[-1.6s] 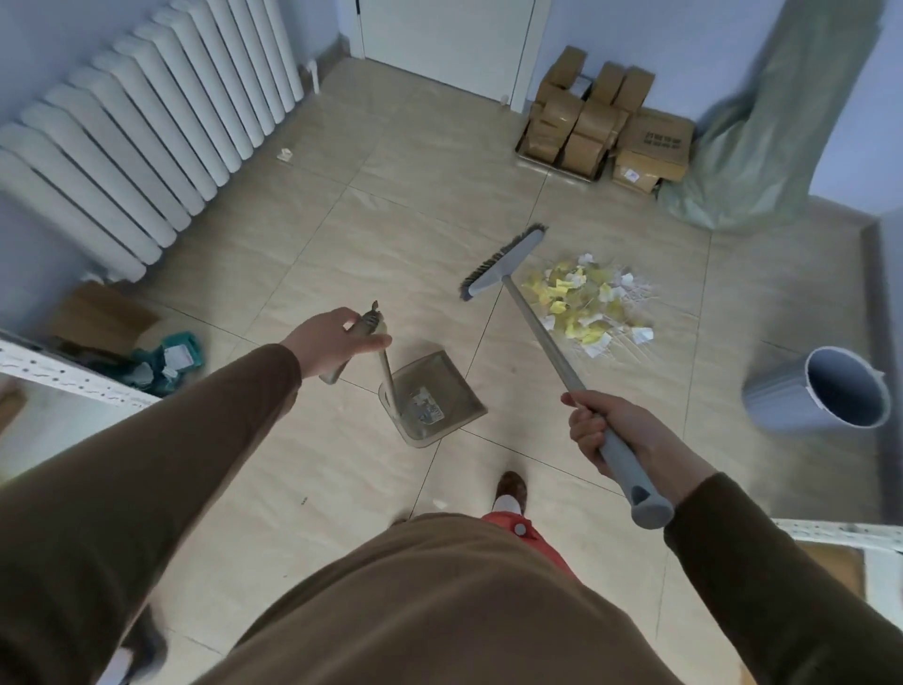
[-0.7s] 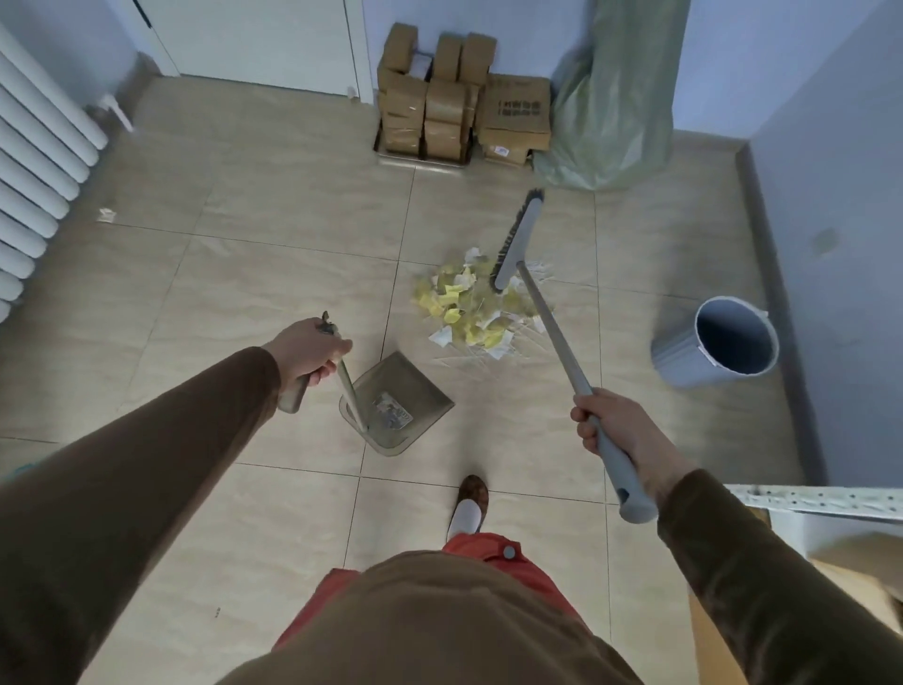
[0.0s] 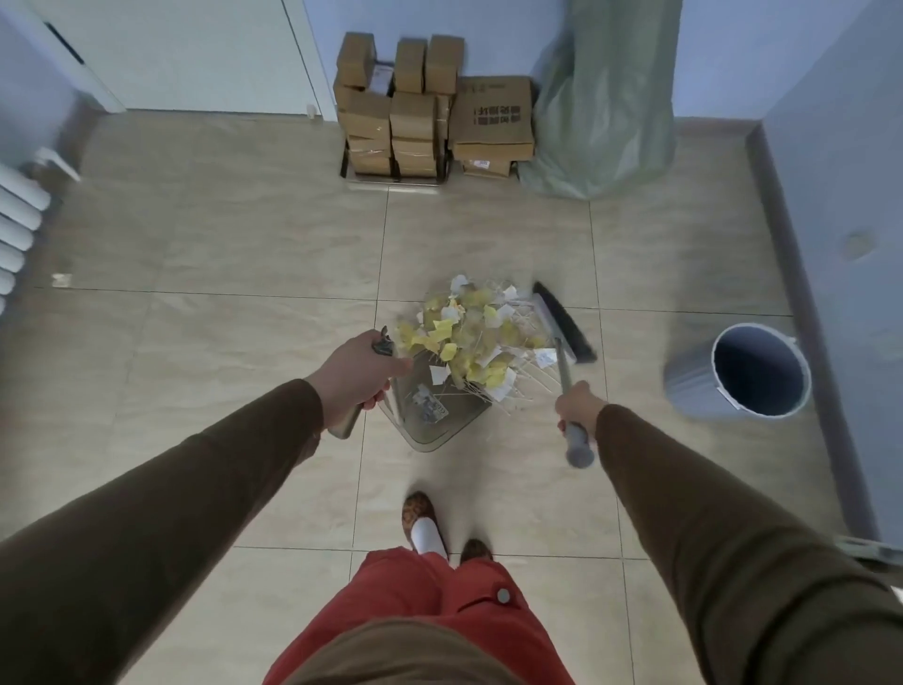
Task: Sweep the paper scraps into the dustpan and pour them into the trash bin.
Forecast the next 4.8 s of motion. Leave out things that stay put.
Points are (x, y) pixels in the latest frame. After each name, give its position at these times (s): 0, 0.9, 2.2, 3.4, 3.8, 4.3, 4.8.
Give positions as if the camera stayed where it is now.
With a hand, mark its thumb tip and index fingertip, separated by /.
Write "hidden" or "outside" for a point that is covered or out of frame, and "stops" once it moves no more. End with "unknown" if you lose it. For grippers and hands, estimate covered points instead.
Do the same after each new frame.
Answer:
grey broom: (563, 367) (607, 379) (575, 384) (727, 552) (773, 607) (813, 613) (805, 640)
long-handled dustpan: (420, 404) (458, 386) (452, 387) (515, 344) (630, 325) (769, 301) (791, 314)
pile of yellow and white paper scraps: (470, 336) (462, 319) (453, 371) (534, 312) (653, 292) (807, 300) (414, 346)
left hand: (409, 363)/(397, 362) (473, 327)/(453, 335) (475, 315)/(469, 334) (489, 474)/(502, 445) (682, 470)/(701, 437) (813, 511)/(865, 501) (727, 510)/(762, 505)
right hand: (570, 403)/(578, 390) (645, 419)/(656, 424) (635, 436)/(610, 413) (762, 590)/(773, 602) (812, 641)/(821, 651) (834, 658)/(849, 672) (830, 679)/outside

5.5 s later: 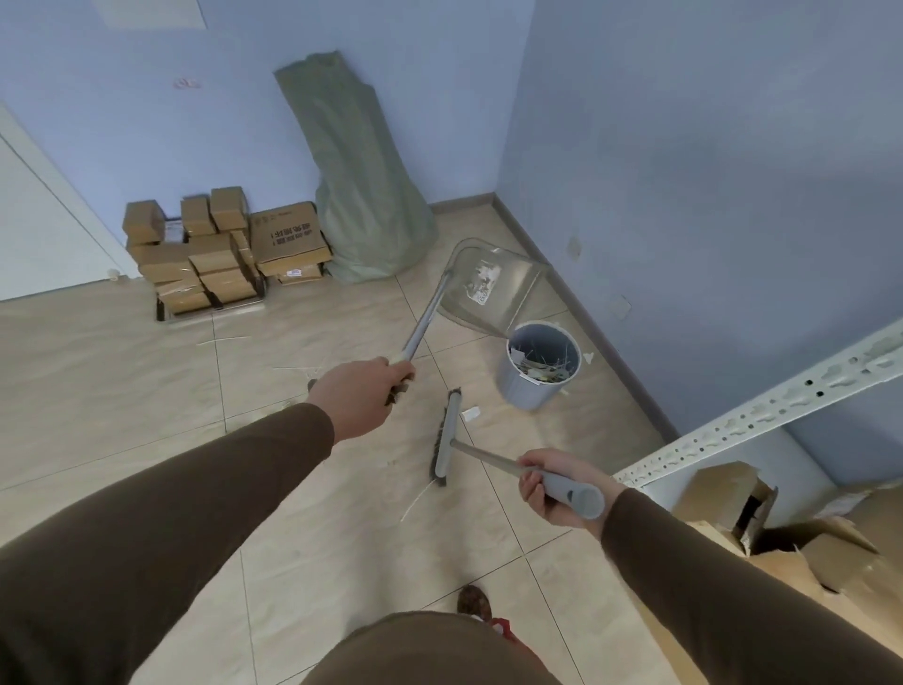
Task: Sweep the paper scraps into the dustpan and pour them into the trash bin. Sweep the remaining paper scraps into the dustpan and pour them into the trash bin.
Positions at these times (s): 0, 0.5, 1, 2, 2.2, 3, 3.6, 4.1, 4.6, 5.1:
grey broom: (491, 459) (473, 383) (506, 291) (493, 283) (492, 287) (589, 252) (624, 319) (573, 398) (536, 431) (453, 420)
long-handled dustpan: (476, 288) (369, 275) (409, 238) (400, 330) stops
left hand: (386, 391)/(408, 376) (322, 306)/(335, 289) (367, 209)/(368, 205) (382, 194)/(390, 171) (388, 204)/(398, 186) (471, 254)/(467, 256) (515, 299)/(512, 302) (472, 354)/(472, 356) (434, 396)/(436, 395) (396, 417)/(396, 416)
right hand: (514, 467)/(520, 474) (498, 389)/(504, 396) (520, 305)/(530, 308) (510, 289)/(508, 296) (507, 294)/(506, 301) (629, 271)/(621, 270) (672, 345)/(662, 339) (565, 428)/(561, 429) (550, 465)/(552, 463) (472, 451)/(470, 446)

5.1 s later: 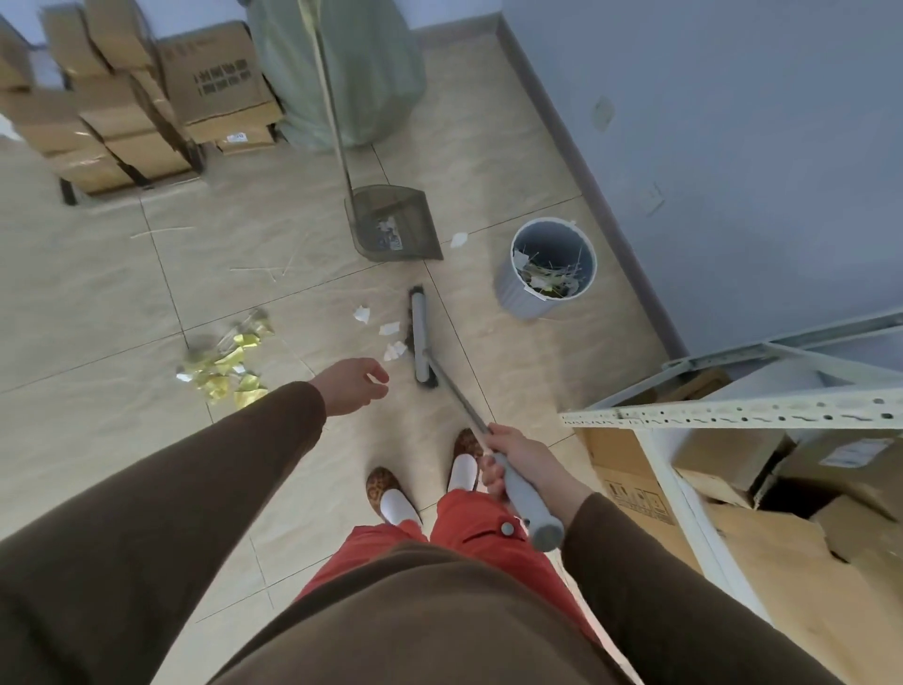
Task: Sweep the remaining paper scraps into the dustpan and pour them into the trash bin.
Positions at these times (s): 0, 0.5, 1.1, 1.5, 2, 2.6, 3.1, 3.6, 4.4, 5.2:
grey broom: (459, 398) (492, 262) (468, 265) (395, 382) (366, 495) (327, 550) (207, 509) (338, 326) (182, 168) (254, 209)
left hand: (384, 387)/(385, 381) (349, 374)/(350, 369) (328, 376)/(331, 371) (281, 431)/(286, 422) (204, 525)/(213, 509) (190, 547)/(198, 533) (132, 547)/(143, 531) (129, 478)/(139, 469) (119, 352)/(128, 344) (125, 380)/(132, 373)
right hand: (484, 443)/(479, 430) (499, 303)/(500, 294) (472, 306)/(471, 295) (390, 432)/(389, 418) (367, 559)/(377, 534) (273, 585)/(285, 571) (219, 557)/(216, 551) (359, 375)/(361, 353) (216, 199)/(212, 191) (329, 243)/(308, 227)

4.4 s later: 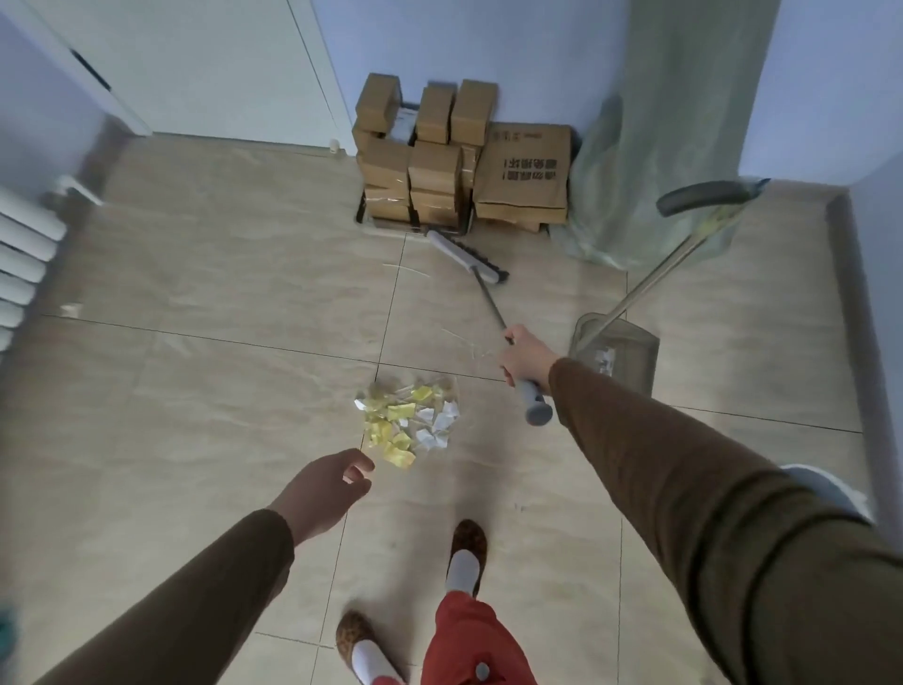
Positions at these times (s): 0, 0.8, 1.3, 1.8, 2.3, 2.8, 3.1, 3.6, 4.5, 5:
grey broom: (495, 312) (554, 409) (448, 509) (432, 547) (364, 548) (295, 439) (354, 460) (505, 612) (769, 599) (692, 598)
long-handled dustpan: (605, 350) (605, 350) (605, 350) (605, 350) (605, 350) (605, 350) (605, 350) (605, 350) (734, 394) (714, 411)
left hand: (364, 480)/(373, 473) (355, 511)/(361, 500) (306, 585)/(315, 569) (255, 612)/(267, 595) (220, 607)/(235, 590) (183, 640)/(195, 626) (188, 631)/(200, 614) (320, 523)/(331, 513) (745, 260)/(739, 186) (642, 338)/(635, 322)
right hand: (510, 358)/(505, 338) (620, 500)/(601, 459) (463, 587)/(466, 546) (420, 627)/(436, 579) (386, 662)/(397, 597) (342, 495)/(341, 466) (441, 471)/(406, 449) outside outside outside

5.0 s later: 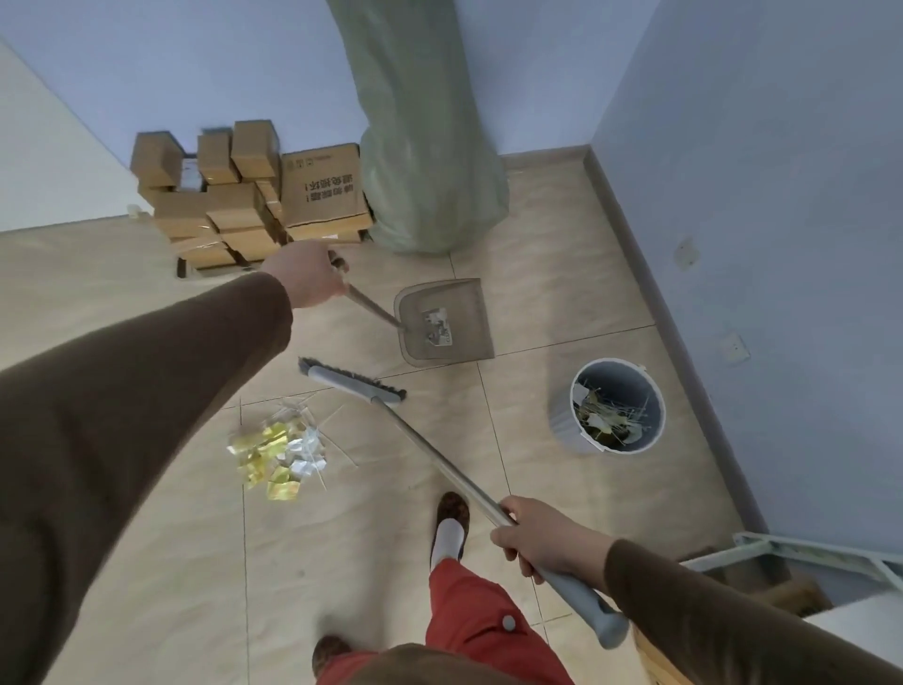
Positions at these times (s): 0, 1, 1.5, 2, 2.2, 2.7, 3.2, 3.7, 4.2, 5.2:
grey broom: (449, 469) (246, 525) (219, 469) (215, 424) (223, 432) (291, 489) (261, 579) (228, 642) outside outside
long-handled dustpan: (427, 323) (127, 614) (197, 583) (190, 604) (204, 575) (194, 582) (190, 574) (189, 577) (201, 592) (231, 664)
pile of yellow and white paper scraps: (279, 455) (279, 455) (279, 455) (279, 455) (279, 455) (277, 497) (259, 511) (166, 610) outside outside
left hand: (344, 283)/(343, 274) outside outside outside outside outside outside outside outside outside
right hand: (497, 531)/(494, 524) (285, 579)/(287, 579) (250, 514)/(258, 506) (250, 460)/(250, 438) (257, 463)/(257, 450) (369, 493)/(338, 483) (280, 636)/(282, 609) outside/(275, 672) outside outside

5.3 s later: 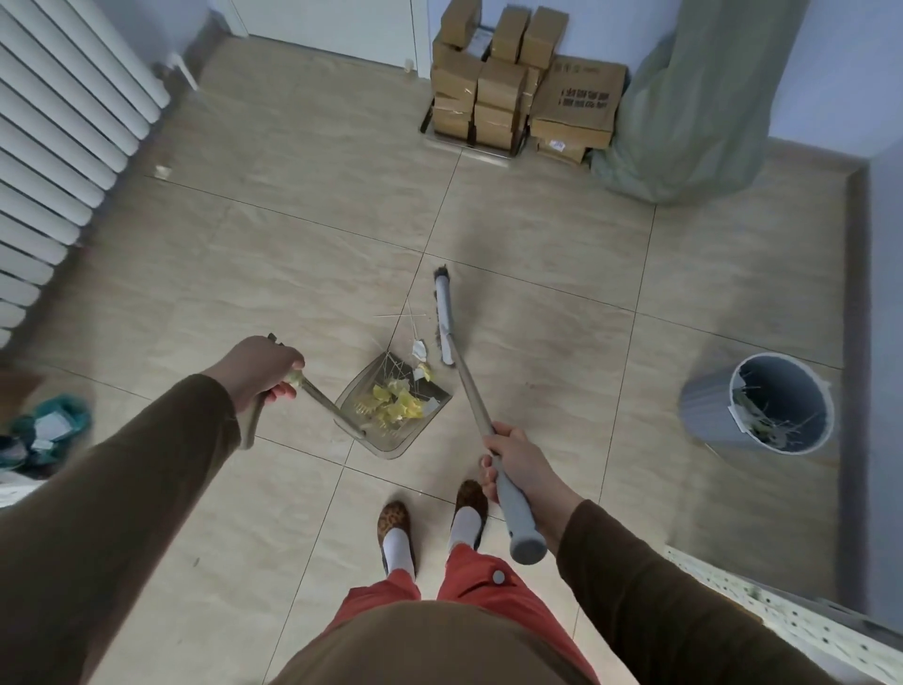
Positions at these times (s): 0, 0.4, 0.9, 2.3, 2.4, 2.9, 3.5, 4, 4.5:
grey broom: (473, 398) (462, 347) (481, 407) (454, 371) (442, 402) (450, 417) (462, 481) (503, 459) (458, 552)
long-handled dustpan: (378, 407) (374, 391) (352, 399) (337, 414) (338, 412) (333, 419) (319, 429) (308, 354) (328, 326)
pile of yellow and white paper scraps: (395, 400) (395, 400) (367, 393) (356, 416) (356, 416) (356, 416) (342, 428) (331, 351) (349, 323)
left hand: (293, 370)/(295, 381) (283, 364)/(285, 375) (282, 362)/(274, 380) (258, 386)/(259, 397) (259, 382)/(261, 393) (259, 388)/(257, 400) (212, 437)/(226, 427) (204, 383)/(219, 371) (224, 354)/(236, 340)
right hand: (486, 445)/(486, 431) (481, 380)/(476, 367) (528, 451)/(519, 433) (467, 410)/(466, 395) (465, 438)/(462, 428) (482, 456)/(477, 440) (509, 525)/(500, 504) (538, 506)/(531, 490) (496, 586)/(488, 564)

